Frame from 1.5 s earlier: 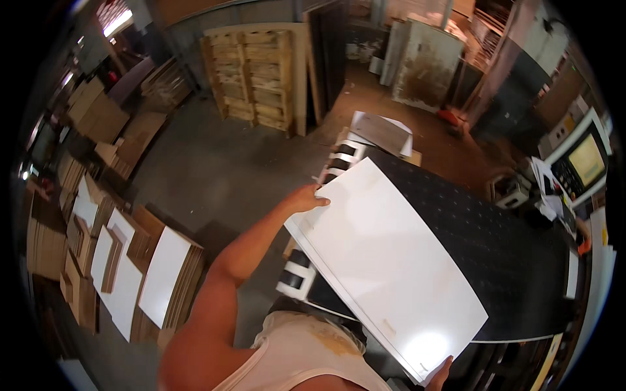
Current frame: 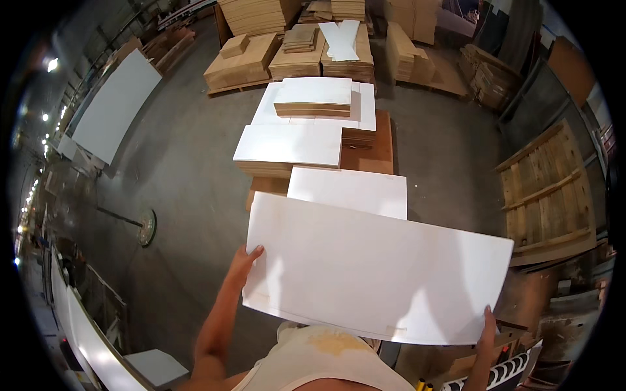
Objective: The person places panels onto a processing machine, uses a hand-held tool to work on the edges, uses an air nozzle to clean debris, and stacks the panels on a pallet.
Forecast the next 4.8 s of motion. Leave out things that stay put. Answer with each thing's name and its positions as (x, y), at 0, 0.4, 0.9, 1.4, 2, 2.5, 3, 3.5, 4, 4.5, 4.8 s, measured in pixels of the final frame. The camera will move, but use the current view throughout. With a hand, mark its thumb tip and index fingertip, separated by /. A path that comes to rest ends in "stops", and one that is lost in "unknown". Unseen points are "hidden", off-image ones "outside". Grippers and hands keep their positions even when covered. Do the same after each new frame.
white rectangular panel: (377, 272) (345, 211) (342, 192) (344, 195) (345, 194) (345, 186) (342, 191) (337, 180) (333, 174) (326, 174) (326, 174)
left hand: (262, 248)/(260, 247) (261, 204)/(252, 215) (275, 189)/(268, 200) (271, 217)/(279, 220) (272, 212)/(279, 219) (286, 195)/(284, 205) (284, 198)/(279, 211) (303, 214)/(313, 218) (284, 211)/(288, 220) (263, 160)/(259, 164) (282, 171)/(278, 179)
right hand: (489, 309)/(484, 307) (430, 237)/(428, 248) (410, 216)/(410, 227) (395, 226)/(389, 233) (397, 229)/(398, 237) (413, 197)/(410, 206) (416, 201)/(414, 207) (347, 173)/(354, 172) (341, 163)/(353, 159) (332, 160)/(344, 153) (341, 162)/(354, 157)

